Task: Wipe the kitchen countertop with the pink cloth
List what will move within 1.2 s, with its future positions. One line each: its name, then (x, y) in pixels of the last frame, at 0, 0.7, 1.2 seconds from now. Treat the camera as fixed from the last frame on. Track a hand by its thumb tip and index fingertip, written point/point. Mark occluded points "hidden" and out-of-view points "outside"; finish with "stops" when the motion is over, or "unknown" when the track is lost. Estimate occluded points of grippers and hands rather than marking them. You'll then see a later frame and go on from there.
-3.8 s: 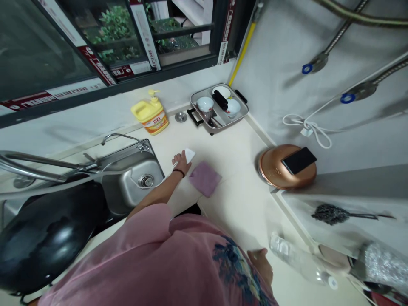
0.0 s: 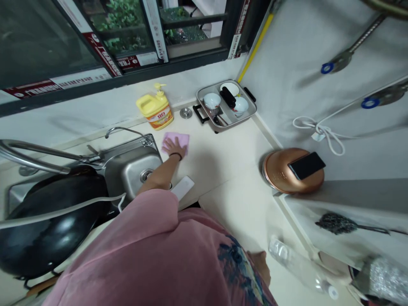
clear plastic bottle: (301, 267) (287, 248) (219, 182)

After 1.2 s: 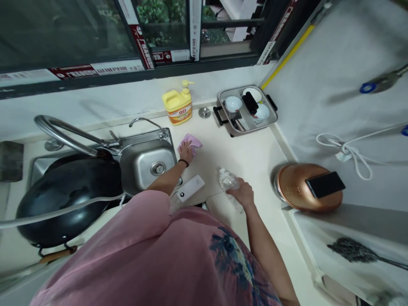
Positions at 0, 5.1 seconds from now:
pink cloth: (190, 144) (241, 204)
clear plastic bottle: (231, 186) outside
left hand: (190, 148)/(190, 142) (219, 197)/(219, 176)

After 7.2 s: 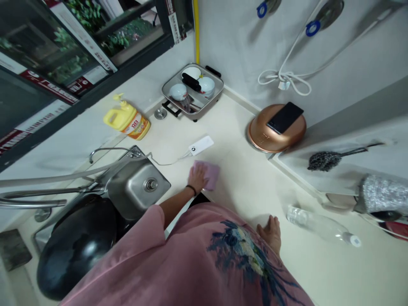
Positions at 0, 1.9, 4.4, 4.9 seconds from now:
pink cloth: (205, 175) (182, 181) (232, 165) (176, 161)
clear plastic bottle: (321, 226) hidden (321, 247) (321, 247)
left hand: (207, 178)/(206, 166) (186, 181)/(178, 172) (236, 172)/(235, 161) (182, 164)/(175, 156)

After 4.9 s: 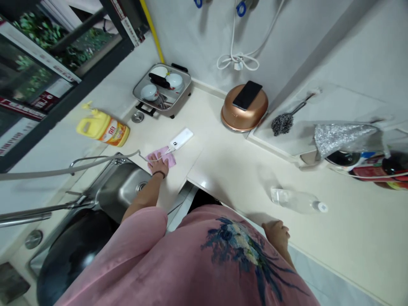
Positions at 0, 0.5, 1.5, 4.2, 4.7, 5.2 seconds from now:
pink cloth: (161, 159) (203, 171) (251, 166) (224, 185) (235, 158) (240, 189)
left hand: (167, 160)/(159, 154) (209, 175)/(204, 165) (253, 173)/(258, 163) (227, 196)/(233, 184) (238, 166)/(243, 154) (238, 191)/(241, 189)

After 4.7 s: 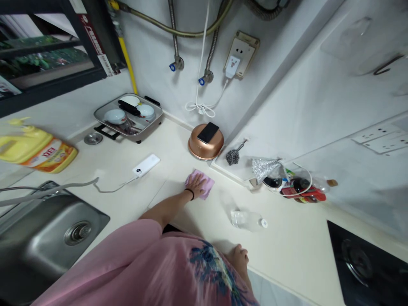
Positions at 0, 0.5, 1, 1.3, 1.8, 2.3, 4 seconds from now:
pink cloth: (200, 184) (204, 216) (213, 215) (219, 227) (219, 227) (218, 227) (210, 202)
left hand: (203, 191)/(207, 180) (202, 218)/(206, 215) (172, 178)/(174, 175) (206, 145)/(199, 133) (214, 136)/(208, 126) (214, 133)/(210, 125) (203, 209)/(210, 200)
right hand: (224, 254)/(235, 247) (222, 244)/(230, 238) (207, 216)/(209, 205) (213, 225)/(217, 215) (212, 225)/(216, 216) (211, 225)/(215, 216) (216, 220)/(219, 214)

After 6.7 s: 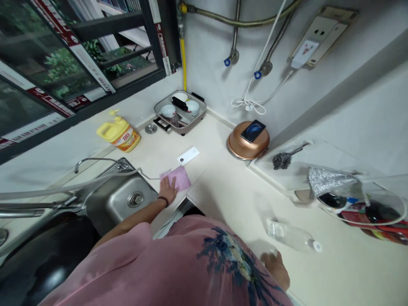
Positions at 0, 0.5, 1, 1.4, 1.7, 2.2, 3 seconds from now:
pink cloth: (176, 179) (157, 156) (165, 178) (203, 190) (242, 216) (240, 216) (245, 214)
white power bank with cable: (188, 156) (188, 156) (188, 156) (188, 156) (188, 156) (189, 156) (218, 180)
left hand: (177, 188)/(174, 178) (165, 159)/(158, 155) (171, 184)/(166, 176) (206, 200)/(208, 189) (238, 227)/(246, 214) (193, 163)/(184, 150) (217, 186)/(217, 175)

